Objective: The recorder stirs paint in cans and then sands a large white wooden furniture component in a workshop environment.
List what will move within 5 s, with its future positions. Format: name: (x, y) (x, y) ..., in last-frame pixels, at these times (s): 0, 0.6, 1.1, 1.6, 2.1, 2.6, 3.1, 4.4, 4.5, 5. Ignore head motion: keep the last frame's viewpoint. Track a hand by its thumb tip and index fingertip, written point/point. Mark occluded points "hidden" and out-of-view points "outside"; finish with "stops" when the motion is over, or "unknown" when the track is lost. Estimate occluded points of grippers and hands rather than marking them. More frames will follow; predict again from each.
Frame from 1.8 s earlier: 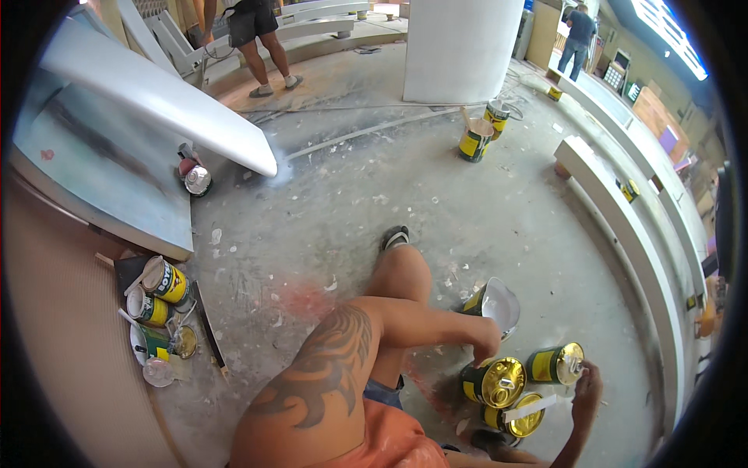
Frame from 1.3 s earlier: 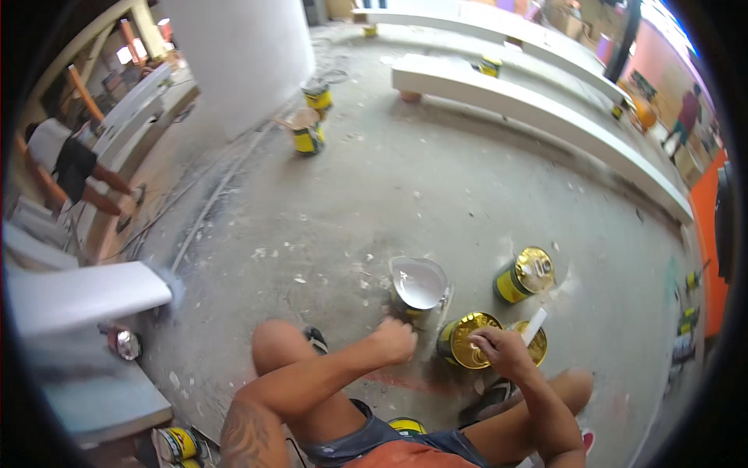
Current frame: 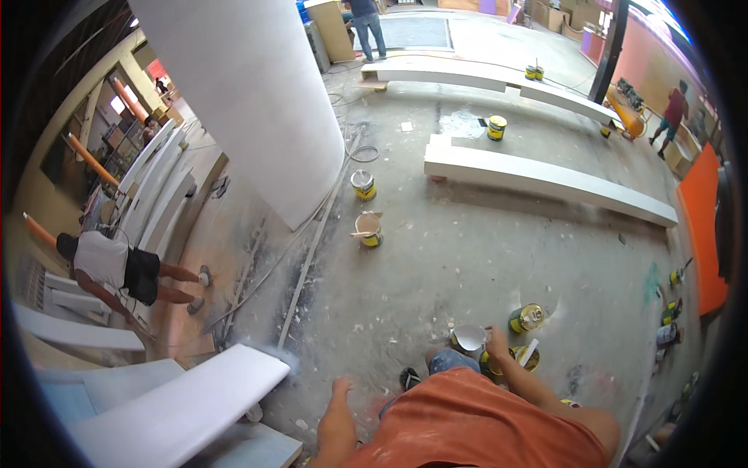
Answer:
left hand: (349, 373)/(354, 375) (383, 334)/(384, 341) (403, 202)/(404, 208) (372, 198)/(375, 204) (378, 150)/(379, 156) (366, 147)/(366, 153) (353, 122)/(355, 126) (392, 84)/(392, 88) (399, 78)/(397, 82) (450, 73)/(453, 77)
right hand: (486, 333)/(486, 330) (484, 316)/(486, 319) (469, 185)/(467, 184) (469, 227)/(473, 231) (424, 133)/(425, 136) (428, 125)/(428, 128) (418, 118)/(420, 124) (432, 105)/(432, 107) (436, 104)/(436, 105) (467, 104)/(468, 107)

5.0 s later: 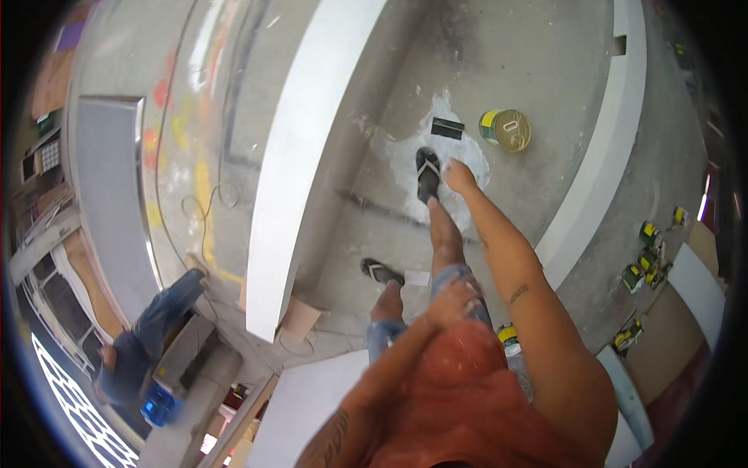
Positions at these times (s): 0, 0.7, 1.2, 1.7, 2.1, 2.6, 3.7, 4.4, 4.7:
wooden sanding block with black sandpaper: (446, 128) (438, 150) (388, 251) (339, 356) (331, 379) (294, 389) (248, 377) (203, 355) (186, 344)
left hand: (473, 299)/(476, 284) (480, 282)/(493, 269) (369, 272)/(364, 269) (334, 362)/(334, 355) (333, 388)/(336, 384) (292, 398)/(297, 393) (244, 377)/(245, 373) (200, 356)/(202, 351) (183, 348)/(185, 343)
right hand: (448, 174)/(453, 172) (449, 165)/(449, 159) (388, 243)/(384, 234) (338, 365)/(329, 359) (322, 391)/(324, 378) (289, 393)/(285, 386) (242, 382)/(238, 378) (206, 363)/(199, 360) (188, 350)/(185, 347)

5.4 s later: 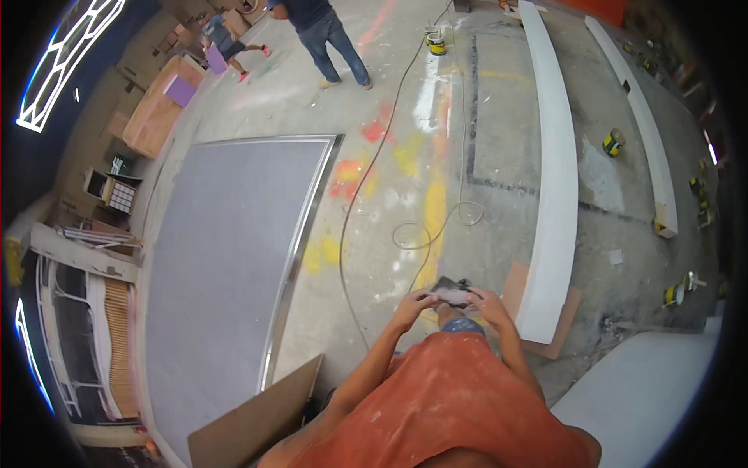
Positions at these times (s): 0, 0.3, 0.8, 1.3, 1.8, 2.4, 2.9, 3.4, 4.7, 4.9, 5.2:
wooden sanding block with black sandpaper: (451, 292) (508, 256) (525, 321) (497, 321) (494, 370) (504, 373) (512, 365) (510, 338) (536, 335) (525, 333) (537, 336)
left hand: (437, 295)/(438, 294) (497, 255)/(500, 251) (513, 300)/(519, 312) (528, 318)/(535, 324) (515, 330)/(526, 333) (513, 324)/(520, 328) (505, 346)/(505, 344) (521, 330)/(520, 325) (536, 321)/(549, 322) stops
right hand: (467, 295)/(463, 291) (521, 263)/(508, 261) (525, 321)/(525, 317) (492, 331)/(494, 323) (487, 376)/(490, 373) (496, 380)/(503, 376) (504, 377)/(514, 369) (504, 355)/(514, 340) (531, 334)/(539, 338) (522, 331)/(528, 336) (532, 335)/(537, 337)

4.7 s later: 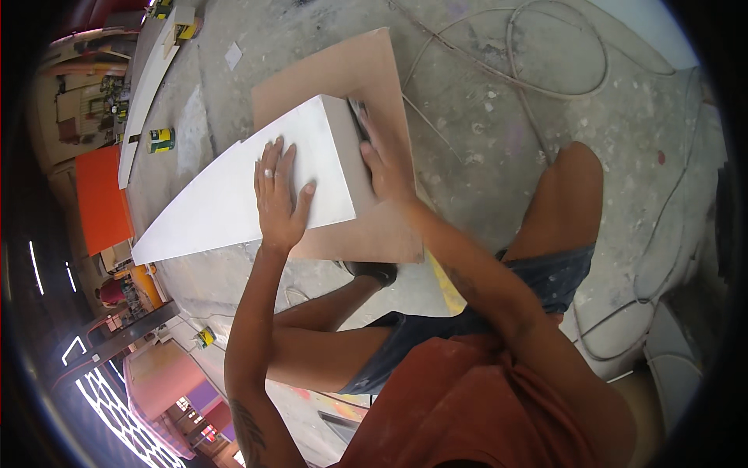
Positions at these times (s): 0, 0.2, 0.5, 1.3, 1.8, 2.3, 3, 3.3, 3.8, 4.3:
wooden sanding block with black sandpaper: (361, 131) (370, 169) (361, 126) (357, 113) (354, 106) (352, 113) (402, 192) (479, 167) (468, 167) (463, 167)
right hand: (364, 148)/(364, 118) (370, 184)/(372, 153) (365, 145)/(368, 121) (357, 145)/(366, 114) (356, 136)/(363, 106) (352, 138)/(361, 110) (428, 204)/(428, 178) (494, 172)/(477, 159) (491, 175)/(474, 163) (487, 176)/(472, 164)

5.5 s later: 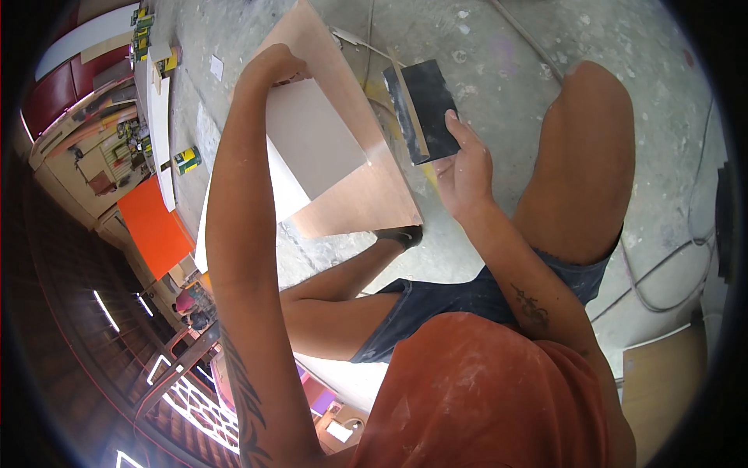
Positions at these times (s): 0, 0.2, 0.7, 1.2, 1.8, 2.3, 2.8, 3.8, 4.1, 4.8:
wooden sanding block with black sandpaper: (422, 112) (423, 112) (420, 112) (416, 113) (417, 112) (415, 110) (432, 105) (427, 80) (431, 79) (314, 158)
left hand: (304, 70)/(290, 75) (303, 69)/(292, 75) (308, 71)/(298, 79) (313, 60)/(306, 59) (306, 59)/(300, 60) (303, 54)/(299, 54) (336, 47)/(323, 40) (377, 115)/(378, 114) (328, 135)/(342, 143) (380, 212)/(376, 203)
right hand: (452, 112)/(437, 106) (451, 114)/(437, 109) (449, 114)/(433, 107) (447, 114)/(430, 108) (447, 114)/(432, 106) (445, 114)/(432, 108) (446, 111)/(429, 108) (456, 92)/(433, 82) (460, 94)/(437, 89) (338, 190)/(330, 146)

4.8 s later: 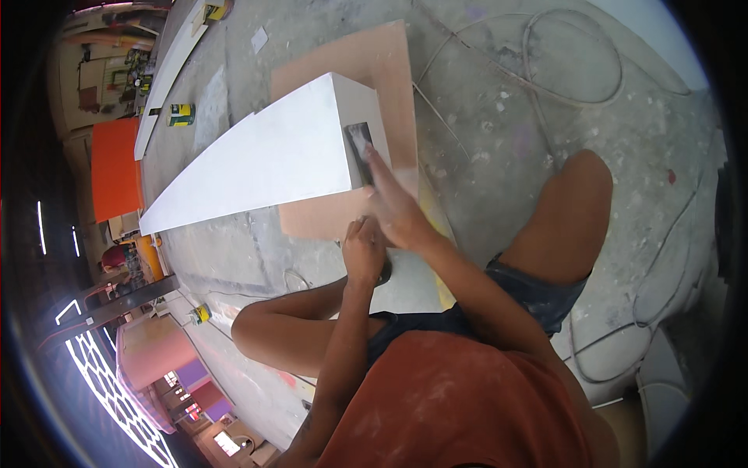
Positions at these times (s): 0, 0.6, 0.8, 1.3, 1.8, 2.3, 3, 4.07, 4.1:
wooden sanding block with black sandpaper: (361, 152) (364, 176) (347, 125) (345, 78) (348, 150) (351, 168) (351, 180) (354, 159) (358, 174)
left hand: (378, 228)/(377, 219) (365, 248)/(366, 224) (362, 252)/(367, 229) (361, 244)/(347, 208) (344, 245)/(341, 218) (348, 247)/(346, 217) (336, 243)/(343, 220) stops
right hand: (371, 188)/(377, 149) (361, 212)/(364, 162) (334, 167)/(349, 114) (323, 109)/(353, 72) (327, 170)/(352, 126) (332, 187)/(357, 140) (331, 205)/(355, 158) (340, 187)/(359, 149) (342, 194)/(361, 155)

